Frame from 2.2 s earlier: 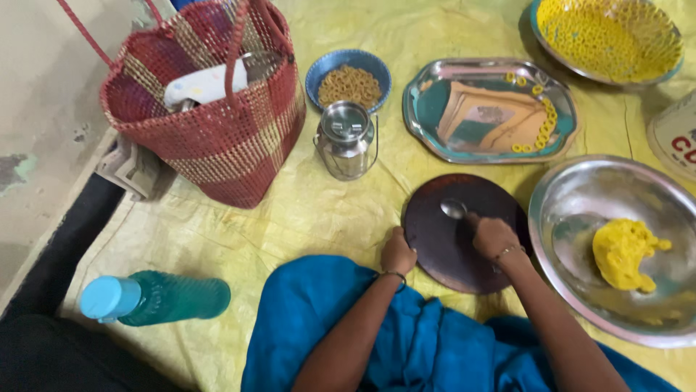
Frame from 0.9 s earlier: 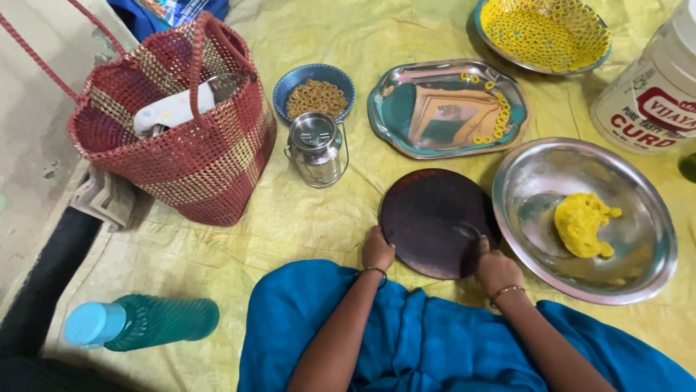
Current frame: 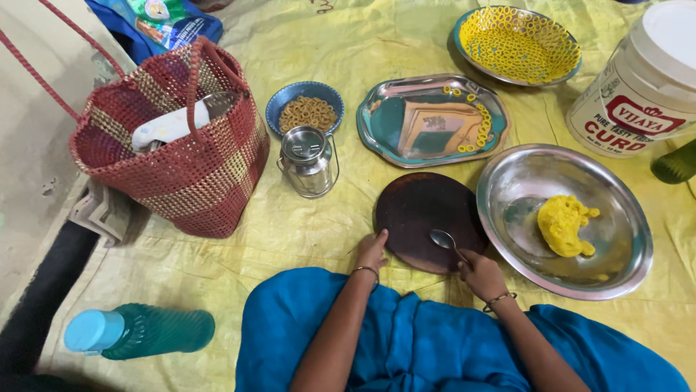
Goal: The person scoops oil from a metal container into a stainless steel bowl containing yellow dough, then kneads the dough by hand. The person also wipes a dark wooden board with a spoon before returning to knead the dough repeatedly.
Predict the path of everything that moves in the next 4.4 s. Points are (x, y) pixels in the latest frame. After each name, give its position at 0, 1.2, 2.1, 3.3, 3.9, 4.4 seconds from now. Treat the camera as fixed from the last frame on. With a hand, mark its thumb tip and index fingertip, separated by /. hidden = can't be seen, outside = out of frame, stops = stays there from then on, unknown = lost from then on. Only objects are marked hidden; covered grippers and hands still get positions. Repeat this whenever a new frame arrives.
small steel spoon: (450, 245) (483, 213) (459, 223) (334, 218) (329, 208) (304, 157)
round dark wooden board: (431, 222) (407, 198) (405, 234) (421, 235) (421, 235) (423, 228)
left hand: (387, 232)/(386, 238) (418, 215)/(401, 194) (368, 233)/(362, 227) (342, 222)/(353, 222) (335, 217)/(345, 215) (311, 175)/(307, 160)
right hand: (463, 265)/(461, 253) (484, 234)/(483, 224) (465, 243)/(464, 231) (406, 204)/(431, 185) (359, 276)/(356, 267) (414, 279)/(408, 258)

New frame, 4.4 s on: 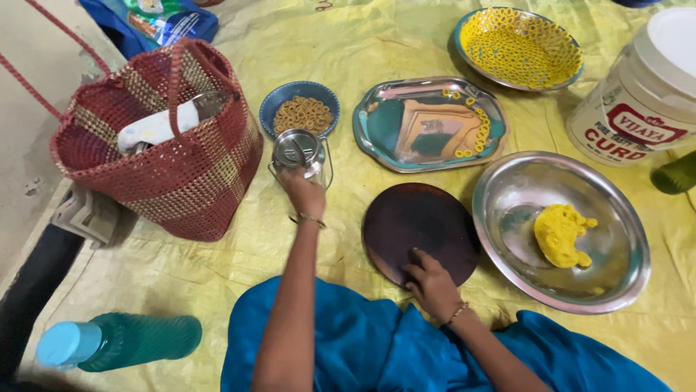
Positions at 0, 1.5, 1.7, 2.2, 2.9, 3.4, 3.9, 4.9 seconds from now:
small steel spoon: (299, 161) (266, 167) (273, 164) stops
large stainless steel bowl: (561, 232) (562, 228) (559, 227) (529, 226) (411, 248) (431, 248) stops
lump of yellow dough: (560, 234) (560, 234) (561, 228) (531, 230) (422, 240) (435, 235) (404, 238) (376, 259)
left hand: (307, 179)/(303, 164) (300, 157)/(284, 134) (359, 189)/(350, 171) (440, 256)/(445, 254) (335, 247)/(324, 233) (358, 242)/(340, 219) (357, 243)/(341, 222) (352, 243)/(337, 227)
right hand: (410, 289)/(404, 267) (462, 247)/(472, 221) (494, 249)/(495, 247) (491, 249)/(488, 244) (378, 338)/(375, 310) (426, 220)/(440, 198) (388, 240)/(386, 218) (372, 279)/(363, 251)

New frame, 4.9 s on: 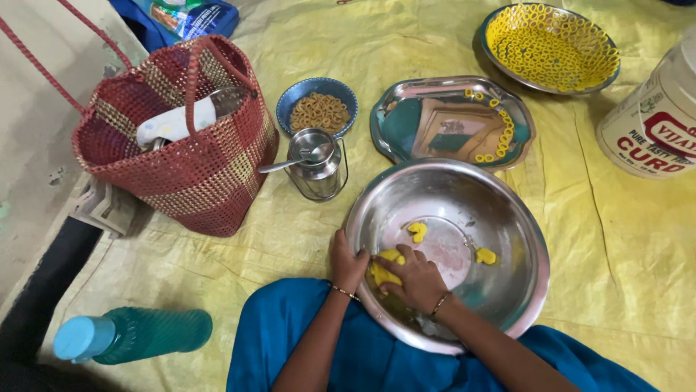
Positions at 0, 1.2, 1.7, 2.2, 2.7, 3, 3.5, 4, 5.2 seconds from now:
lump of yellow dough: (388, 269) (421, 236) (422, 241) (438, 282) (450, 288) (450, 285) (441, 290) (431, 281) (429, 231)
right hand: (383, 288)/(375, 258) (399, 238)/(402, 210) (393, 238)/(395, 220) (429, 318)/(413, 308) (479, 268)/(466, 257) (486, 257)/(477, 255) (451, 294)/(453, 264) (416, 308)/(400, 271) (410, 249)/(403, 220)

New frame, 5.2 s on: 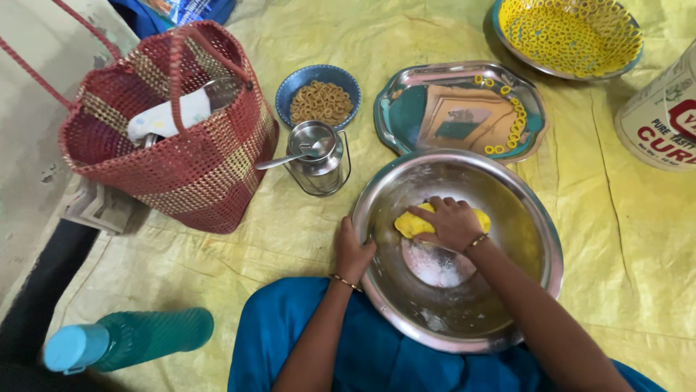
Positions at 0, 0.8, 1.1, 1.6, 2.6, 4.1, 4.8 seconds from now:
large stainless steel bowl: (457, 250) (456, 247) (455, 248) (459, 256) (462, 256) (470, 262) (466, 257)
lump of yellow dough: (438, 222) (444, 265) (446, 273) (404, 251) (448, 257) (443, 250) (447, 272)
right hand: (417, 239)/(410, 209) (434, 307)/(422, 278) (479, 273)/(474, 262) (391, 254)/(407, 218) (438, 275)/(447, 240) (422, 234)/(429, 210) (457, 299)/(456, 270)

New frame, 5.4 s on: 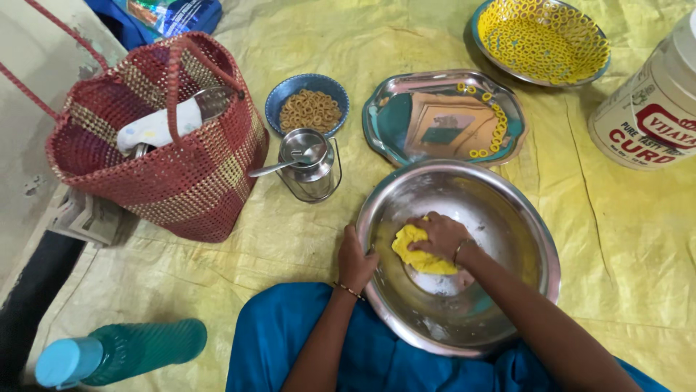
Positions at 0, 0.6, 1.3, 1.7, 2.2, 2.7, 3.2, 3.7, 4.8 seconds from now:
lump of yellow dough: (423, 249) (437, 261) (412, 260) (411, 256) (439, 300) (478, 235) (439, 298) (430, 241) (423, 279)
right hand: (409, 247)/(409, 220) (428, 248)/(434, 226) (407, 269)/(400, 239) (394, 259)/(393, 227) (421, 300)/(414, 273) (450, 233)/(453, 208) (422, 290)/(425, 266) (425, 225)/(431, 211) (405, 271)/(409, 242)

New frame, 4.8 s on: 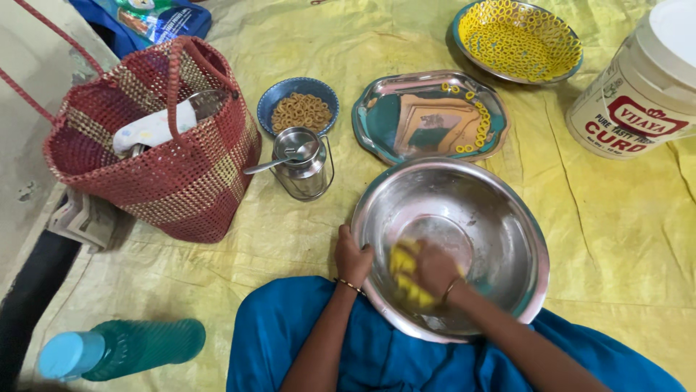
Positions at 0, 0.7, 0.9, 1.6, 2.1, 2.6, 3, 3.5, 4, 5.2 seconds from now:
lump of yellow dough: (415, 272) (436, 232) (431, 233) (422, 230) (427, 219) (457, 259) (457, 259) (457, 259) (457, 259) (413, 227)
left hand: (368, 244)/(353, 229) (366, 243)/(350, 228) (364, 244)/(349, 228) (365, 246)/(349, 230) (369, 239)/(347, 219) (472, 341)/(496, 289) (513, 381)/(545, 339) outside (575, 283)/(561, 257) (366, 225)/(347, 212)
right hand: (398, 265)/(401, 237) (420, 255)/(418, 223) (420, 246)/(422, 215) (399, 236)/(400, 219) (413, 245)/(415, 220) (433, 306)/(412, 279) (416, 289)/(408, 274) (417, 279)/(411, 253) (427, 374)/(377, 307) (394, 249)/(389, 204)

